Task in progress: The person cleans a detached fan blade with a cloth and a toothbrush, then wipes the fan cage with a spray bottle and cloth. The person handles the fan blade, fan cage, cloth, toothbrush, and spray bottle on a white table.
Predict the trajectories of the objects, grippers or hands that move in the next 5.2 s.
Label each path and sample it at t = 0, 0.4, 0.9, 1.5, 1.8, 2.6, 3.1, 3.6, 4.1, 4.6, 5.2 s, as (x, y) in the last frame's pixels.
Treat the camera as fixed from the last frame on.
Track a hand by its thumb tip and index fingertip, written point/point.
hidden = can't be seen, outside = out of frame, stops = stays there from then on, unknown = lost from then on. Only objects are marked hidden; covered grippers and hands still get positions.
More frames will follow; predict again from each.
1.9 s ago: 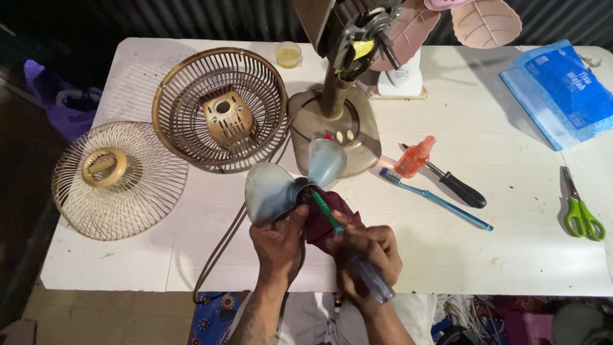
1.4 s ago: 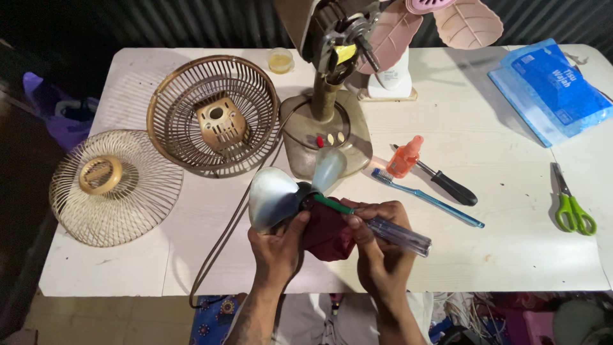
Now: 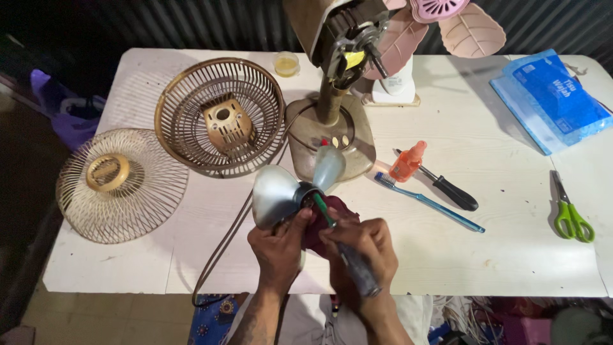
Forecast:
maroon cloth: (326, 223) (331, 224) (326, 227) (326, 225) (327, 228) (353, 263) (349, 271) (323, 234) stops
green screwdriver with clear handle: (343, 241) (348, 246) (352, 237) (344, 243) (382, 245) (448, 237) (366, 243) (351, 225) (406, 234) (376, 230) (377, 241)
left hand: (306, 214)/(303, 208) (310, 214)/(309, 211) (301, 210)/(303, 215) (302, 212)/(301, 206) (301, 212)/(299, 206) (294, 210)/(289, 194) (292, 213)/(289, 198) (302, 215)/(298, 206) (312, 218)/(299, 198) (306, 216)/(290, 194) (305, 218)/(287, 194)
right hand: (326, 236)/(328, 234) (325, 240)/(334, 239) (338, 237)/(341, 235) (330, 240)/(330, 239) (365, 242)/(373, 236) (458, 230)/(444, 207) (344, 248)/(355, 242) (326, 216)/(331, 208) (397, 216)/(381, 210) (373, 232)/(371, 224) (375, 239)/(375, 231)

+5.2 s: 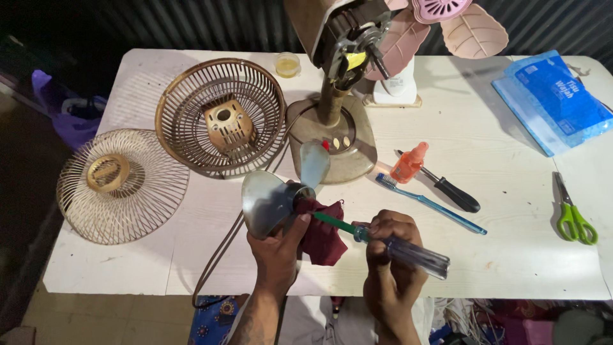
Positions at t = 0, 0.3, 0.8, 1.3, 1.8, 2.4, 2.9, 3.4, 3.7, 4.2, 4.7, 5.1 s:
maroon cloth: (323, 233) (323, 233) (320, 220) (320, 225) (320, 231) (320, 233) (321, 226) (321, 235) (319, 228) (315, 236) (321, 239) (316, 240)
green screwdriver with clear handle: (378, 241) (365, 234) (330, 253) (341, 247) (349, 251) (372, 254) (343, 253) (360, 255) (333, 258) (345, 244) (376, 235) (371, 239)
left hand: (306, 217)/(288, 194) (305, 217)/(290, 194) (298, 213)/(291, 202) (297, 212)/(289, 199) (300, 217)/(292, 203) (297, 216)/(287, 197) (299, 215)/(292, 203) (296, 217)/(289, 201) (293, 215)/(288, 201) (294, 214)/(287, 205) (304, 220)/(293, 203) (296, 218)/(286, 198)
right hand: (376, 240)/(376, 231) (362, 236)/(361, 226) (314, 254)/(340, 249) (329, 252)/(331, 254) (334, 251)/(342, 245) (373, 260)/(372, 248) (328, 246)/(337, 244) (352, 252)/(355, 246) (319, 254)/(336, 242) (332, 250)/(336, 243) (376, 231)/(374, 226) (370, 239)/(372, 232)

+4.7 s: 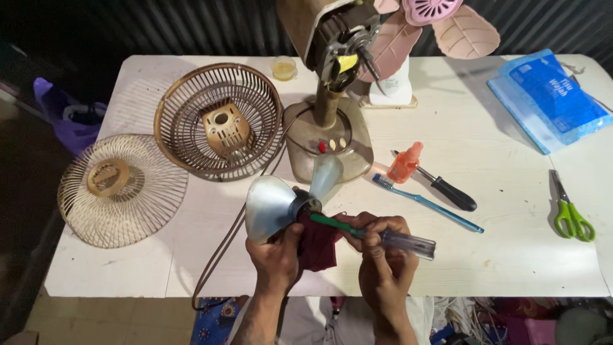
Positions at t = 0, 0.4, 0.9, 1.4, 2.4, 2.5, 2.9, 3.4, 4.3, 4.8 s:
green screwdriver with clear handle: (372, 236) (367, 240) (347, 265) (352, 263) (358, 250) (351, 252) (374, 262) (376, 252) (347, 281) (319, 272)
right hand: (371, 232)/(370, 227) (365, 240)/(367, 233) (336, 264)/(348, 260) (340, 259)/(350, 255) (353, 249)/(358, 242) (344, 252)/(349, 245) (375, 262)/(381, 252) (382, 250)/(380, 244) (341, 289)/(351, 281) (309, 290)/(327, 280)

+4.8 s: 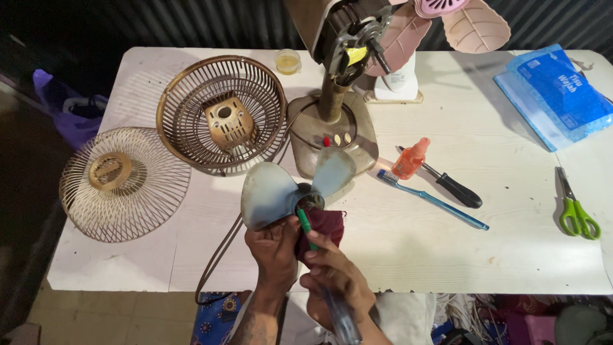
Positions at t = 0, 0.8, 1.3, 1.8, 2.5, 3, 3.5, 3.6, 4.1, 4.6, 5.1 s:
maroon cloth: (323, 231) (319, 233) (316, 239) (323, 229) (322, 230) (316, 231) (326, 228) (351, 232) (370, 216) (374, 213) (380, 210)
green screwdriver with clear handle: (324, 268) (352, 272) (347, 261) (333, 266) (342, 259) (406, 269) (364, 243) (397, 246) (424, 249) (396, 215) (427, 212)
left hand: (296, 218)/(289, 206) (291, 219)/(284, 202) (290, 217)/(293, 203) (293, 217)/(295, 212) (298, 219)/(299, 220) (286, 213)/(288, 203) (288, 214)/(294, 211) (289, 212)/(291, 205) (293, 218)/(299, 209) stops
right hand: (313, 286)/(332, 277) (340, 271)/(343, 260) (350, 268)/(352, 262) (308, 262)/(326, 261) (319, 260)/(336, 252) (391, 263)/(400, 252) (348, 234)/(353, 225) (369, 236)/(372, 231) (396, 222)/(407, 213) (381, 210)/(387, 206) (398, 203)/(407, 202)

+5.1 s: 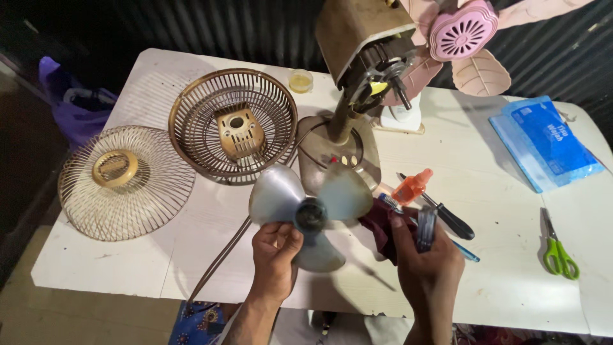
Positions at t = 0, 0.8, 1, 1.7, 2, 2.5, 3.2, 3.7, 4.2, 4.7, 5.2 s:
translucent blue fan blade: (310, 216) (337, 223) (334, 234) (346, 227) (345, 225) (343, 218) (341, 215) (337, 215) (346, 221) (357, 243) (357, 248)
maroon cloth: (380, 228) (395, 220) (404, 226) (408, 227) (368, 200) (359, 172) (341, 160) (334, 159) (365, 199) (445, 248) (486, 271)
green screwdriver with clear handle: (424, 235) (383, 236) (384, 244) (432, 236) (388, 209) (368, 171) (344, 184) (330, 186) (365, 197) (497, 253) (523, 285)
left hand: (301, 229)/(302, 220) (328, 244)/(340, 242) (319, 239)/(336, 234) (342, 248)/(332, 218) (343, 244)/(332, 216) (323, 263)/(332, 214) (342, 244)/(330, 215) (342, 241)/(334, 213) (323, 256)/(335, 216) (357, 259)/(339, 221) (354, 252)/(347, 225)
right hand: (399, 224)/(405, 223) (366, 249)/(361, 236) (358, 253)/(355, 243) (392, 237)/(405, 226) (369, 232)/(375, 218) (363, 219)/(383, 202) (368, 250)/(358, 218) (360, 249)/(346, 225) (371, 222)/(375, 209) (459, 219)/(474, 218) (457, 246)/(472, 231)

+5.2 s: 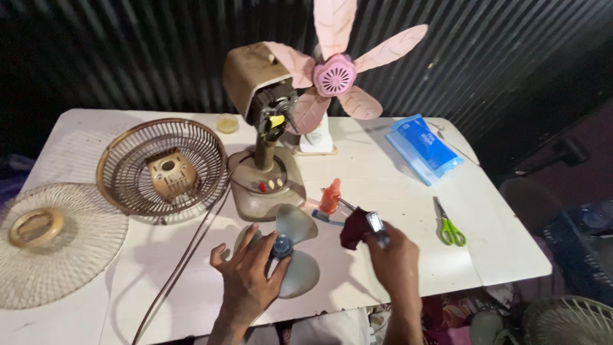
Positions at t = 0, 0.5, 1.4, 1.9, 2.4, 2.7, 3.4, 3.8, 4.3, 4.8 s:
translucent blue fan blade: (282, 247) (286, 249) (309, 234) (408, 182) (329, 217) (221, 196) (5, 214) (9, 208) stops
maroon cloth: (355, 228) (384, 186) (381, 174) stops
green screwdriver with clear handle: (379, 232) (418, 191) (398, 181) stops
bronze rear fan cage with mounting plate: (164, 171) (164, 171) (164, 171) (164, 171) (164, 171) (164, 171) (164, 171) (164, 171) (155, 149) (171, 177)
left hand: (288, 258)/(276, 234) (287, 266)/(276, 238) (306, 252)/(296, 230) (325, 270)/(316, 235) (313, 246)/(314, 229) (224, 231)/(219, 217) (38, 246)/(10, 242) (57, 239)/(38, 237) (150, 187)/(140, 189) (157, 246)/(131, 227)
right hand: (369, 234)/(379, 220) (397, 190)/(412, 178) (332, 259)/(325, 254) (412, 219)/(410, 210) (355, 251)/(353, 238) (268, 235)/(270, 215) (81, 219)/(82, 206) (151, 195)/(151, 196) (203, 167)/(207, 166) (234, 199)/(242, 178)

